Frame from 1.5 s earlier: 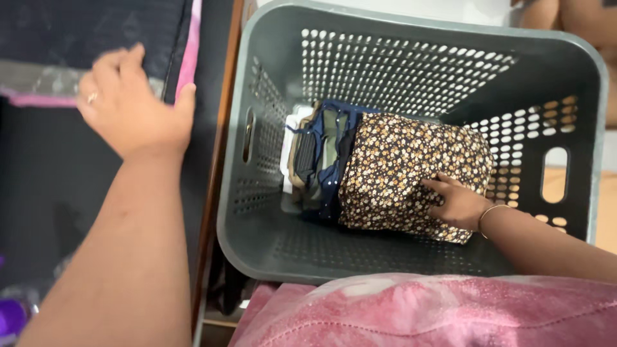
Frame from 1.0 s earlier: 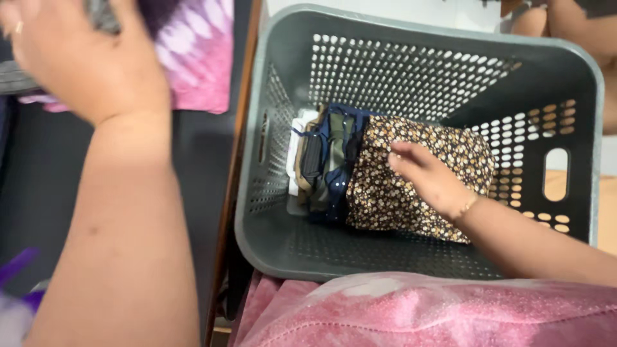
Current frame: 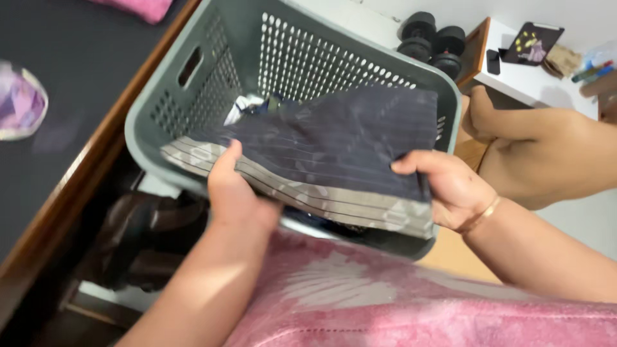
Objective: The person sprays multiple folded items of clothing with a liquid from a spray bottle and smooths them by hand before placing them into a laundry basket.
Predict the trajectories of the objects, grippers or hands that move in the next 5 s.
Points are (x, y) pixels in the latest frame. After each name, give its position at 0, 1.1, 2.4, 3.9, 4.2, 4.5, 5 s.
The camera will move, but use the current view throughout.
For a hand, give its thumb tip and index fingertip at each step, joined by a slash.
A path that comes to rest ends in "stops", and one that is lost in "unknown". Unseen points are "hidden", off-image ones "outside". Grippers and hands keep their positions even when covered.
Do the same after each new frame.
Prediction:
dark striped folded cloth with grey border: (323, 159) outside outside stops
clear spray bottle with purple and white nozzle: (14, 99) (14, 99) outside (72, 146) outside stops
left hand: (227, 143)/(260, 130) outside outside outside (8, 333)/outside outside outside
right hand: (399, 167)/(372, 166) (82, 195)/(63, 174) outside (95, 107)/(118, 76) (27, 289)/(20, 280) outside outside

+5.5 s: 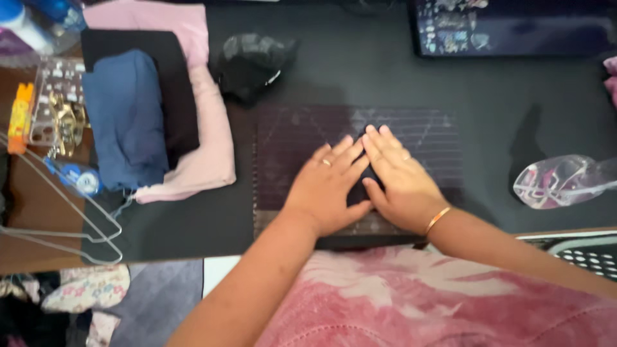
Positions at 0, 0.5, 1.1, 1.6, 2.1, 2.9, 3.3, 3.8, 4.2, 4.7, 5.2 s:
dark striped folded cloth with grey border: (357, 159) (357, 159) (357, 159) (363, 192) (399, 227) outside outside outside outside outside outside
left hand: (370, 202)/(366, 147) (348, 190)/(312, 131) (342, 237)/(332, 177) (327, 236)/(296, 166) (337, 227)/(323, 172) (443, 290)/(449, 267) (595, 256)/(595, 252) outside outside (599, 307)/(586, 293) (556, 271)/(550, 261)
right hand: (367, 179)/(368, 132) (405, 166)/(446, 117) (385, 241)/(386, 185) (421, 216)/(482, 165) (460, 226)/(439, 223) outside outside outside outside outside outside

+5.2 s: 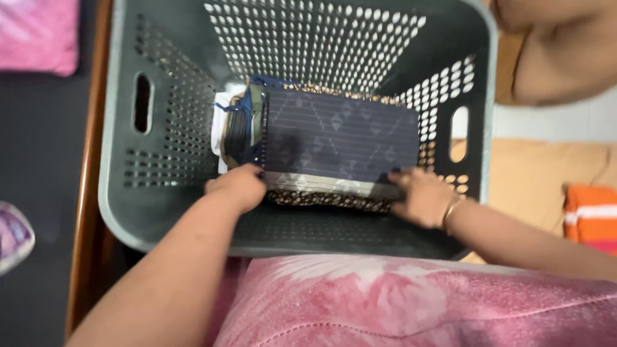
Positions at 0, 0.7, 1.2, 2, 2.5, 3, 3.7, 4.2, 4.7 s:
pink and purple tie-dye garment: (37, 34) (37, 34) (44, 21) (272, 182) (342, 251) outside outside outside outside
clear spray bottle with purple and white nozzle: (14, 236) (14, 236) (14, 236) (14, 236) (14, 236) (14, 236) (14, 236) outside outside
left hand: (259, 184)/(258, 169) (165, 125)/(156, 98) (166, 78)/(90, 42) (353, 225)/(350, 209) (239, 280)/(285, 276) outside outside outside outside
right hand: (396, 208)/(391, 175) (354, 237)/(349, 230) (387, 202)/(375, 193) (346, 171)/(322, 177) (412, 208)/(367, 213) outside (65, 283)/(90, 221) outside outside

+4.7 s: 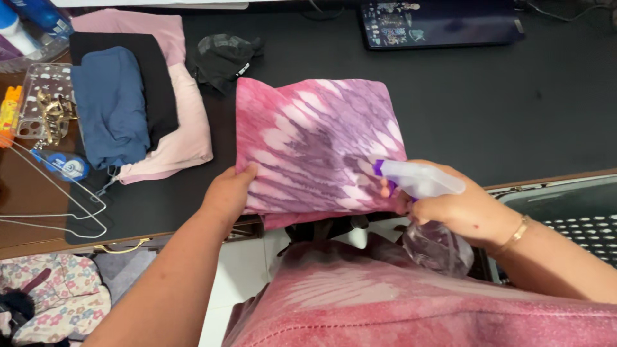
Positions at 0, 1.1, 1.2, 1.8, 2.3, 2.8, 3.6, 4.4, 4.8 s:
pink and purple tie-dye garment: (320, 149) (320, 149) (320, 149) (320, 149) (320, 149) (320, 149) (346, 153) (428, 64) (343, 167)
clear spray bottle with purple and white nozzle: (429, 222) (522, 122) (516, 109) (495, 110) stops
left hand: (254, 165)/(258, 169) (259, 170)/(244, 146) (266, 172)/(267, 142) (332, 166)/(337, 120) (333, 172)/(312, 106) (317, 166)/(292, 113) (305, 232)/(315, 187) (267, 104)/(322, 126) (289, 176)/(276, 178)
right hand: (419, 213)/(388, 174) (541, 97)/(565, 69) (541, 80)/(561, 62) (331, 168)/(356, 120) (331, 158)/(348, 107) (347, 140)/(380, 95) (400, 164)/(435, 127) (432, 112)/(434, 79) (469, 163)/(482, 158)

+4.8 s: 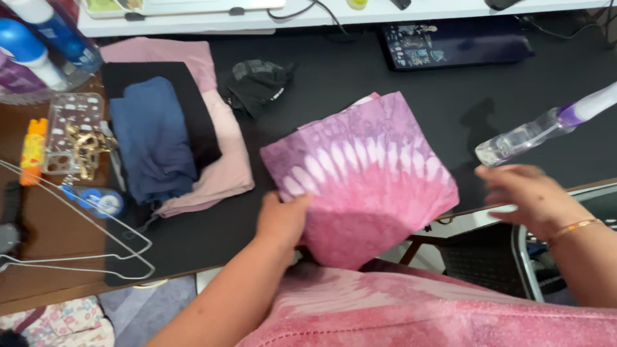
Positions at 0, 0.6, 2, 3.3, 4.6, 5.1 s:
pink and purple tie-dye garment: (362, 181) (323, 185) (323, 185) (323, 185) (344, 190) (367, 219)
clear spray bottle with purple and white nozzle: (545, 128) (488, 162) (496, 141) (537, 113) stops
left hand: (307, 191)/(291, 192) (327, 210)/(302, 165) (333, 227)/(309, 180) (339, 260)/(344, 220) (301, 234)/(270, 190) (321, 243)/(282, 212)
right hand: (482, 175)/(492, 169) (495, 152)/(489, 122) (489, 135)/(509, 114) (340, 157)/(352, 107) (402, 176)/(416, 168) (428, 213)/(414, 208)

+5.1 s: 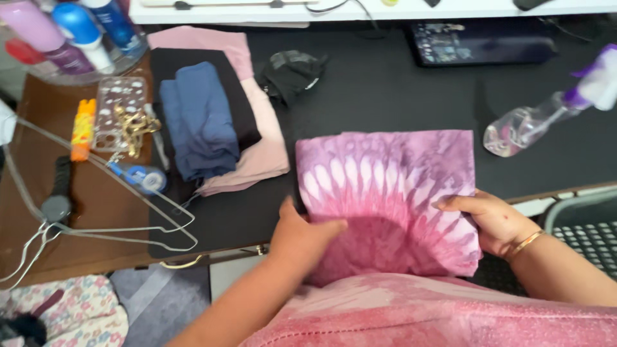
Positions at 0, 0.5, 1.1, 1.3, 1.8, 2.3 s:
pink and purple tie-dye garment: (388, 202) (464, 213) outside outside outside outside
left hand: (342, 223)/(303, 194) (459, 214)/(450, 173) outside outside/(600, 251) (607, 231)/outside (599, 264)/(600, 275)
right hand: (444, 202)/(429, 197) (526, 241)/(525, 222) outside outside outside outside

